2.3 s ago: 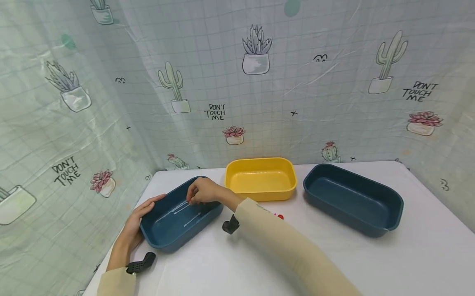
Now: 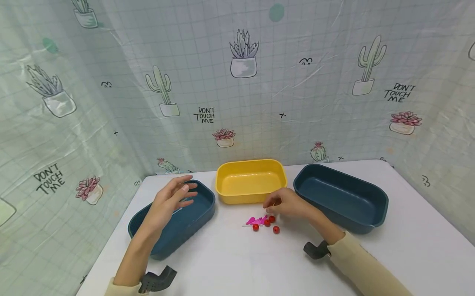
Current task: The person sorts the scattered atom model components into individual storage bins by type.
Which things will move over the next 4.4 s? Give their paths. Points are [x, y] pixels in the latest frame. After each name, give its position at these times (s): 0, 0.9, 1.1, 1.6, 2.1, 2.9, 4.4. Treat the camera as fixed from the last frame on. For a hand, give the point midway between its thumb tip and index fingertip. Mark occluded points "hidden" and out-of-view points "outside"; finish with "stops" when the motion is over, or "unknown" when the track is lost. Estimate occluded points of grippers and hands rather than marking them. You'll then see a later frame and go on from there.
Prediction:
thin white stick: [249, 225] [249, 225] [249, 225] [249, 225] [249, 225] [250, 227] [255, 209]
left hand: [189, 181] [225, 199] [223, 198] [224, 194] [222, 205] [143, 192] [146, 205]
right hand: [264, 210] [263, 215] [262, 217] [262, 216] [257, 226] [258, 228] [256, 212]

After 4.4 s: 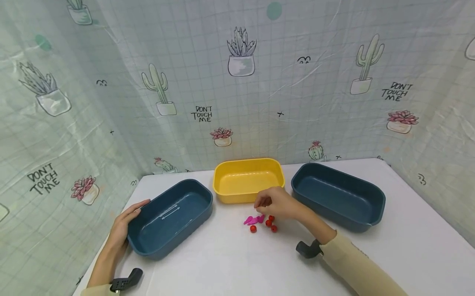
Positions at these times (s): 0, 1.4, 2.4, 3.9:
thin white stick: [253, 208] [195, 188] [168, 207] [168, 210]
right hand: [254, 211] [204, 187] [175, 204] [173, 204]

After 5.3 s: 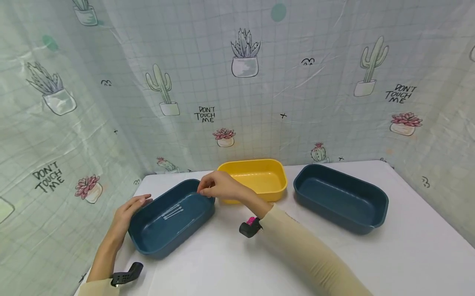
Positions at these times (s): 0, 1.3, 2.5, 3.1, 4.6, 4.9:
left hand: [145, 196] [220, 204] [223, 186] [222, 183] [218, 183] unknown
right hand: [197, 194] [258, 212] [262, 218] [263, 219] [264, 217] [263, 214]

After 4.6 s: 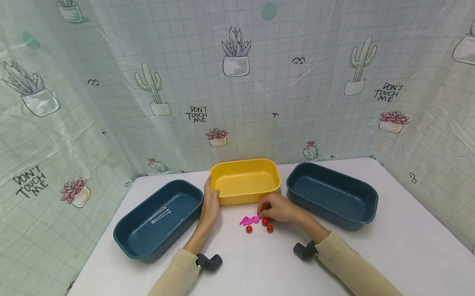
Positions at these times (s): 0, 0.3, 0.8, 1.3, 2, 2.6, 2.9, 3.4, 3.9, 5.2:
pink teardrop-shaped model piece: [257, 220] [257, 217] [257, 212] [257, 206] [241, 180] [223, 177] [224, 181] [225, 189] stops
right hand: [257, 216] [257, 213] [256, 209] [255, 203] [240, 176] [222, 173] [222, 178] [222, 185] [222, 186] [226, 180]

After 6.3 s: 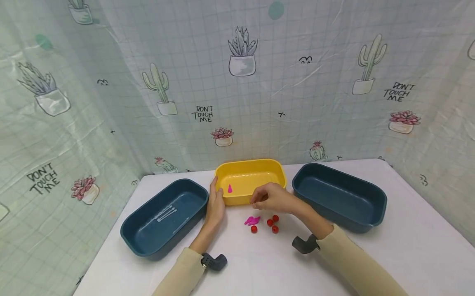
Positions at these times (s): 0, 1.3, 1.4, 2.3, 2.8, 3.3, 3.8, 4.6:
pink teardrop-shaped model piece: [251, 220] [251, 220] [251, 220] [251, 217] [251, 213] [247, 200] [241, 179] [235, 174]
right hand: [251, 206] [251, 223] [251, 223] [249, 217] [248, 214] [243, 198] [238, 176] [232, 170]

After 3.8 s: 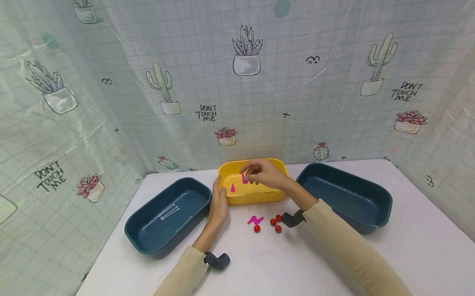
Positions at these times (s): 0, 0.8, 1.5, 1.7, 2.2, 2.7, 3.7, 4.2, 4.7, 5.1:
pink teardrop-shaped model piece: [244, 179] [238, 174] [240, 187] stops
right hand: [242, 176] [235, 170] [237, 183] [237, 183] [237, 185] [237, 184] [240, 181] [241, 186] [244, 195] [248, 208]

